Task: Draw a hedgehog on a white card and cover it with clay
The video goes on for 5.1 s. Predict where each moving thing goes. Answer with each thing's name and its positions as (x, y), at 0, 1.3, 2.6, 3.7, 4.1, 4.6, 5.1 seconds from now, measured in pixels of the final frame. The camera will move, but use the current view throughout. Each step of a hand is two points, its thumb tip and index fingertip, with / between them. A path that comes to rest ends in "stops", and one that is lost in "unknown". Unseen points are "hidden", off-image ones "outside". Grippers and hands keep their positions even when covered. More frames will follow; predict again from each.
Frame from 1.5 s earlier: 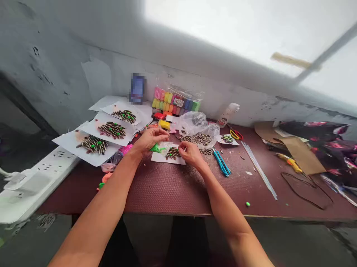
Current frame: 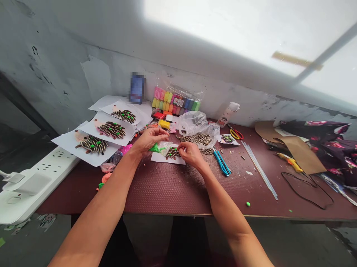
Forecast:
right hand: (180, 150)/(176, 151) (182, 140)/(183, 150) (181, 149)/(181, 150) (180, 153)/(175, 152) stops

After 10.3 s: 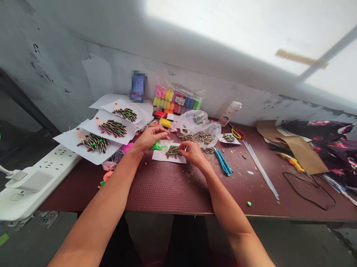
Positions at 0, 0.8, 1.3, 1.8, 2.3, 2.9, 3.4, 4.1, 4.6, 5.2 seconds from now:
small bag of green clay: (157, 147) (157, 147) (168, 151) (176, 143) (178, 142) (196, 163) (193, 165) stops
left hand: (169, 133)/(169, 134) (169, 134)/(168, 134) (174, 134)/(171, 139) (181, 142)/(175, 143) (176, 133)/(174, 137) (158, 135)/(160, 135) (157, 139)/(158, 138) (155, 141)/(157, 142) (158, 140)/(158, 142) (159, 139)/(160, 142)
right hand: (180, 150)/(177, 151) (178, 144)/(178, 149) (170, 146)/(175, 151) (181, 139)/(182, 143) (188, 137)/(187, 141) (196, 151)/(193, 150) (186, 147)/(184, 146) stops

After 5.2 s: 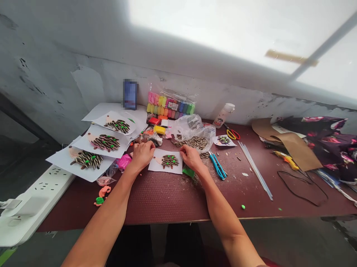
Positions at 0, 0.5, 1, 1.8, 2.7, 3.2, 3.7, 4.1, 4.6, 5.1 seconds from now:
white card with clay hedgehog: (166, 161) (166, 160) (167, 160) (167, 155) (162, 153) (148, 154) (127, 149) (130, 135) (120, 119) (112, 116)
left hand: (153, 147)/(154, 149) (152, 149)/(155, 148) (152, 149)/(156, 148) (152, 143)/(157, 142) (145, 145)/(150, 137) (129, 145)/(135, 137) (97, 128)/(111, 133) (109, 145)/(114, 150) (147, 160)/(148, 168) (149, 162)/(151, 170)
right hand: (182, 152)/(179, 152) (181, 153)/(179, 155) (181, 152)/(178, 153) (182, 149)/(180, 154) (179, 146)/(178, 150) (162, 150)/(165, 153) (145, 145)/(152, 146) (147, 134)/(154, 137) (139, 122)/(143, 124) (132, 119)/(132, 120)

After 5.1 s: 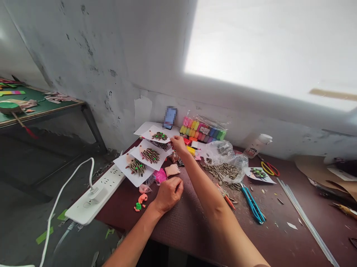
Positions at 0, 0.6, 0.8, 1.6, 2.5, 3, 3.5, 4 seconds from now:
small bag of white clay: hidden hidden hidden (196, 160) (187, 160) stops
left hand: (181, 181)/(181, 190) (181, 183)/(182, 190) (181, 183)/(181, 190) (185, 183)/(189, 183) (189, 177)/(192, 174) stops
right hand: (170, 139)/(170, 140) (170, 140)/(168, 139) (171, 142)/(170, 139) (200, 154)/(196, 154) (201, 156)/(198, 155) (203, 156)/(203, 158) (199, 158)/(202, 155) (204, 155)/(203, 156)

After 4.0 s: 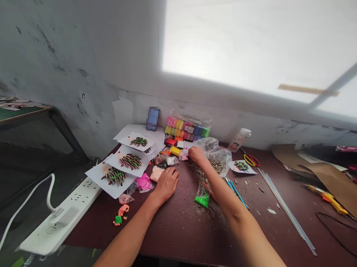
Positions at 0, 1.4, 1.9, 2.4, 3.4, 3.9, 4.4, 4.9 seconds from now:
blank white card: hidden hidden hidden (187, 147) (185, 149) (186, 149) (188, 150) (177, 174)
left hand: (176, 178)/(179, 175) (176, 178)/(179, 176) (176, 178)/(179, 175) (176, 178)/(179, 175) (176, 178)/(179, 175) (176, 178)/(179, 175) (180, 173)/(182, 171) (176, 169)/(173, 169)

